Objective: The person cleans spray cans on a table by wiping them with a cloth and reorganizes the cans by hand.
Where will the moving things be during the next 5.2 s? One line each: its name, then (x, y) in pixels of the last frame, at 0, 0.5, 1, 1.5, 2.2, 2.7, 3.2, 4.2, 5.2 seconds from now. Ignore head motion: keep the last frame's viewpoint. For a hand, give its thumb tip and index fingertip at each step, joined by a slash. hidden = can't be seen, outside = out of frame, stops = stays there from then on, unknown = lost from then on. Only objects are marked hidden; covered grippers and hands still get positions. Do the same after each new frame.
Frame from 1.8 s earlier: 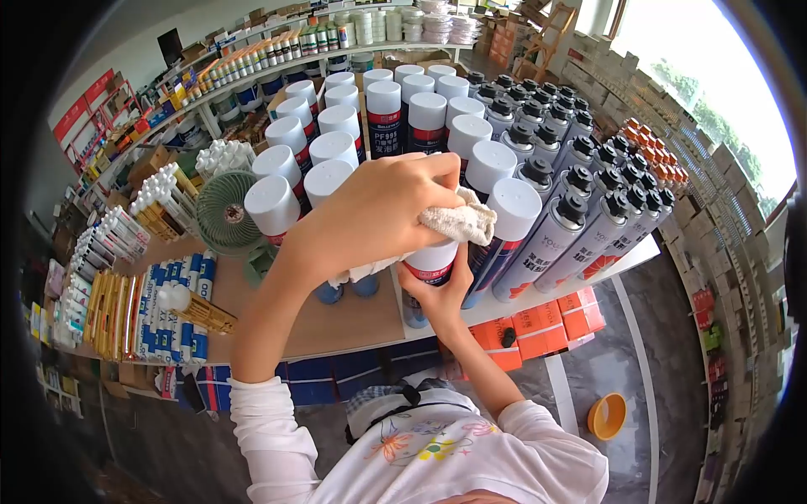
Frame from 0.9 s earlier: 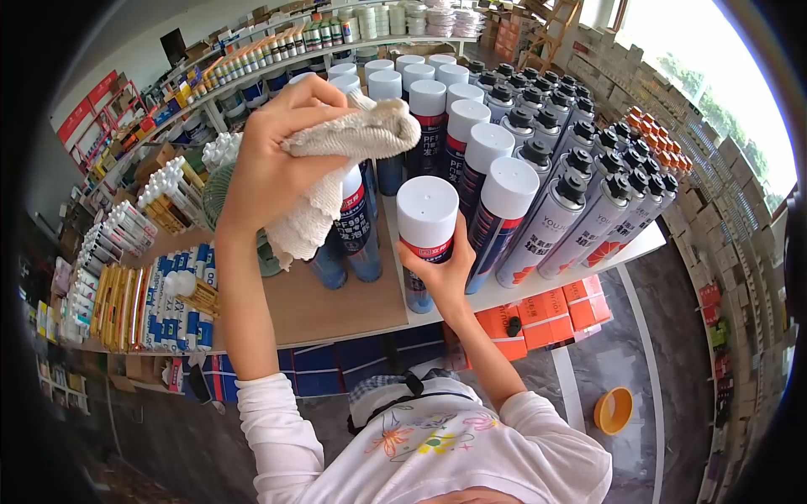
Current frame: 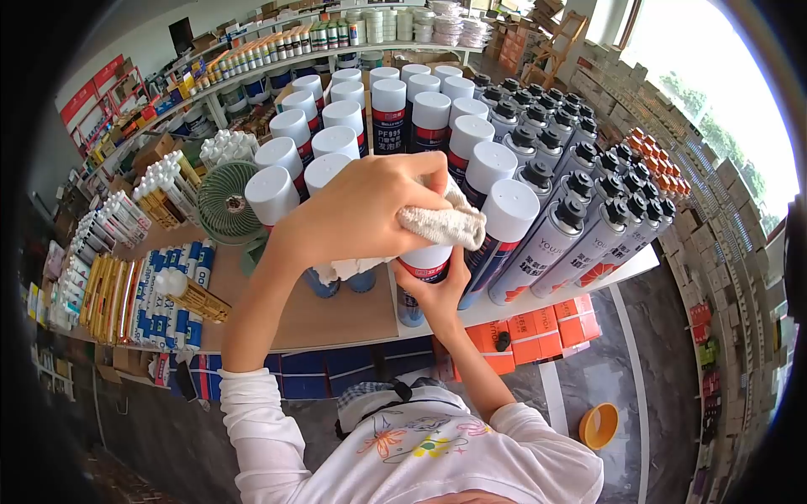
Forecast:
off-white cleaning cloth: (436, 226) (361, 249) (424, 231) (374, 228) (402, 316) (342, 359) (370, 355) (370, 369) (393, 368)
blue spray can with white cap: (421, 271) (421, 264) (413, 299) (421, 264) (420, 260) (421, 268) stops
left hand: (428, 229)/(442, 208) (342, 273)/(378, 233) (411, 279)/(434, 241) (372, 255)/(380, 212) (403, 331)/(423, 300) (323, 348)/(328, 324) (355, 357)/(341, 331) (345, 376)/(326, 345) (375, 382)/(364, 355)
right hand: (393, 264)/(432, 227) (393, 266)/(438, 219) (383, 277)/(419, 233) (392, 265)/(441, 220) (396, 262)/(443, 218) (415, 318)/(460, 288) (387, 339)/(385, 327) (390, 348)/(385, 339) (396, 357)/(390, 345)

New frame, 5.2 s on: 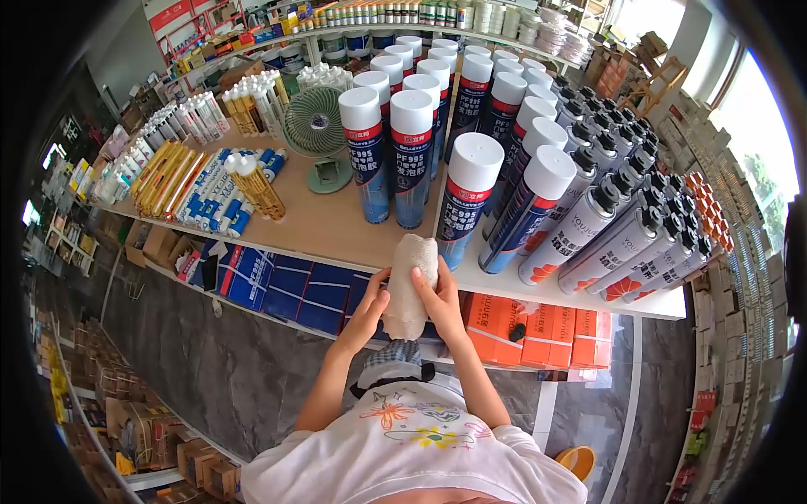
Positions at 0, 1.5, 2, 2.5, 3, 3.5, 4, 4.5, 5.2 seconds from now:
off-white cleaning cloth: (410, 285) (489, 141) (446, 196) (434, 169) (429, 173) (445, 151) (498, 156) (501, 146) (498, 142)
blue spray can with white cap: (464, 203) (466, 211) (476, 198) (468, 205) (462, 206) (460, 204) (453, 210) (454, 205) (449, 240)
left hand: (389, 292)/(388, 270) (473, 166)/(492, 132) (452, 211)/(437, 190) (433, 175)/(433, 160) (439, 151)/(439, 151) (450, 130)/(451, 141) (504, 164)/(502, 160) (507, 145)/(496, 143) (474, 195)/(488, 192)
right hand: (417, 267)/(415, 262) (438, 214)/(480, 183) (441, 208)/(487, 191) (441, 220)/(480, 183) (437, 227)/(466, 188) (436, 225)/(463, 184) (433, 235)/(449, 201) (432, 226)/(454, 181) (438, 227)/(443, 200)

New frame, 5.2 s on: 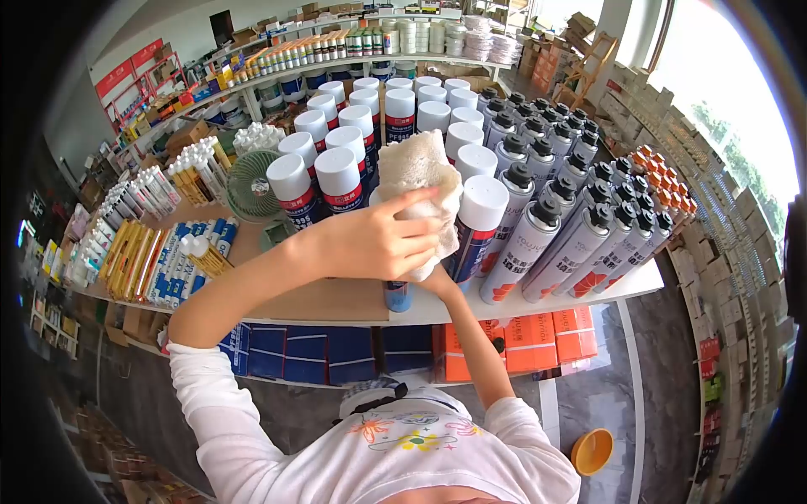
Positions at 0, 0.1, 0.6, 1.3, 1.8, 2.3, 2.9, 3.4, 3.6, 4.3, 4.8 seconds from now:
off-white cleaning cloth: (420, 192) (413, 195) (371, 260) (381, 190) (362, 213) (405, 197) (383, 210) (392, 167) (362, 183) (383, 217) (386, 220)
blue spray can with white cap: (400, 287) (400, 287) (398, 243) (405, 247) (395, 259) (393, 260) (395, 293) (398, 251) (397, 247) (399, 282) (400, 304)
left hand: (407, 250)/(419, 244) (397, 257)/(409, 253) (379, 286)/(367, 265) (414, 164)/(385, 165) (392, 192)/(376, 186) (407, 198)/(402, 190) (391, 262)/(393, 229) (390, 183)/(377, 160) (365, 194)/(353, 185) (426, 255)/(433, 242) (428, 256)/(441, 241)
right hand: (386, 277)/(387, 248) (386, 272)/(390, 239) (378, 272)/(399, 213) (385, 271)/(400, 233) (380, 289)/(389, 242) (378, 288)/(393, 232) (385, 278)/(393, 231) (380, 272)/(397, 226) (379, 273)/(399, 220) (396, 261)/(395, 234) (393, 261)/(400, 228)

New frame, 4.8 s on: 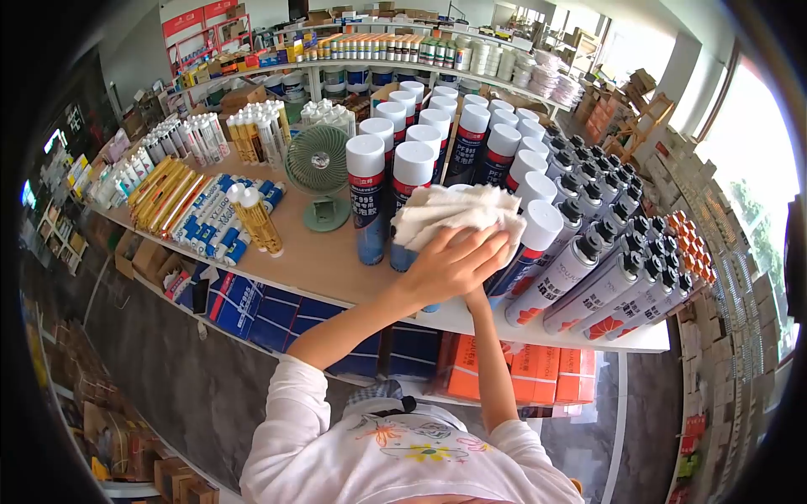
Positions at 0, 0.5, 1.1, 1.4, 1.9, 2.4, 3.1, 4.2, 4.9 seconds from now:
off-white cleaning cloth: (456, 217) (502, 194) (421, 222) (439, 244) (438, 255) (441, 244) (424, 199) (483, 229) (450, 167)
blue spray can with white cap: (435, 302) (449, 252) (451, 247) (453, 239) (454, 240) (455, 242) (447, 253) (429, 270) (443, 260)
left hand: (486, 259)/(501, 248) (501, 203)/(495, 181) (434, 221)/(421, 207) (459, 273)/(468, 253) (467, 276)/(475, 268) (455, 277)/(469, 257) (437, 178)/(433, 168) (465, 264)/(497, 261) (427, 182)/(459, 158)
right hand: (440, 261)/(453, 232) (429, 263)/(457, 225) (429, 266)/(459, 225) (431, 256)/(447, 232) (426, 270)/(444, 253) (430, 262)/(447, 242) (424, 260)/(463, 241) (413, 279)/(431, 249) (419, 276)/(453, 241)

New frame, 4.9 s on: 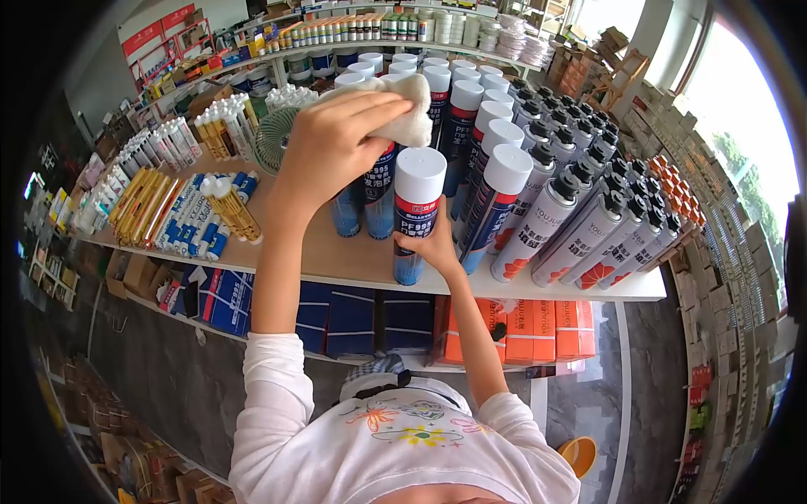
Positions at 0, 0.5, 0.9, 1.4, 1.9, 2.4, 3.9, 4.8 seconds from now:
off-white cleaning cloth: (397, 111) (392, 213) (336, 233) (324, 236) stops
blue spray can with white cap: (415, 217) (414, 210) (411, 214) (406, 210) (407, 199) (418, 161) (417, 139) (420, 127)
left hand: (380, 133)/(406, 102) (376, 233)/(400, 211) (341, 247)/(353, 229) (374, 242)/(371, 213) (432, 241)/(405, 196) (437, 210)/(405, 167) (428, 128)/(433, 100) (428, 110)/(441, 76)
right hand: (393, 237)/(424, 197) (392, 233)/(424, 195) (394, 234)/(423, 196) (391, 242)/(427, 200) (397, 274)/(420, 249) (409, 239)/(426, 221) (415, 213)/(433, 203) (422, 201)/(429, 196)

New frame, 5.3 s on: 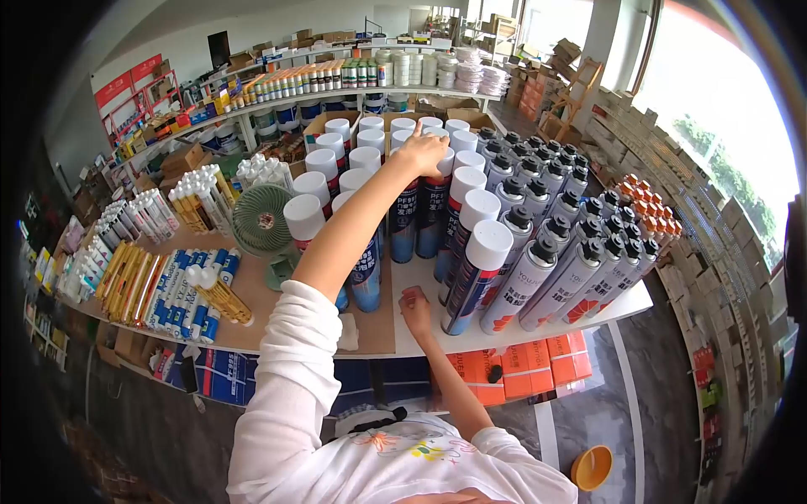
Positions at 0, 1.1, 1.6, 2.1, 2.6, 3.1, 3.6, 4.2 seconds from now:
off-white cleaning cloth: (347, 333) (347, 333) (347, 333) (347, 333) (347, 333) (347, 333) (337, 341) (392, 300)
blue spray can with white cap: (432, 204) (434, 226) (416, 284) (406, 309) (423, 297) (423, 295) (424, 298) (427, 304)
left hand: (437, 179)/(442, 141) (433, 228)/(432, 194) (417, 312)/(409, 280) (415, 332)/(374, 249) (432, 310)/(387, 228) (330, 338)/(328, 324) (334, 348)/(332, 330) (369, 279)/(356, 249)
right hand: (403, 298)/(405, 292) (412, 314)/(415, 307) (414, 294)/(439, 269) (396, 322)/(423, 296) (400, 315)/(433, 295) (399, 309)/(431, 290) (402, 313)/(439, 276) (403, 291)/(433, 258)

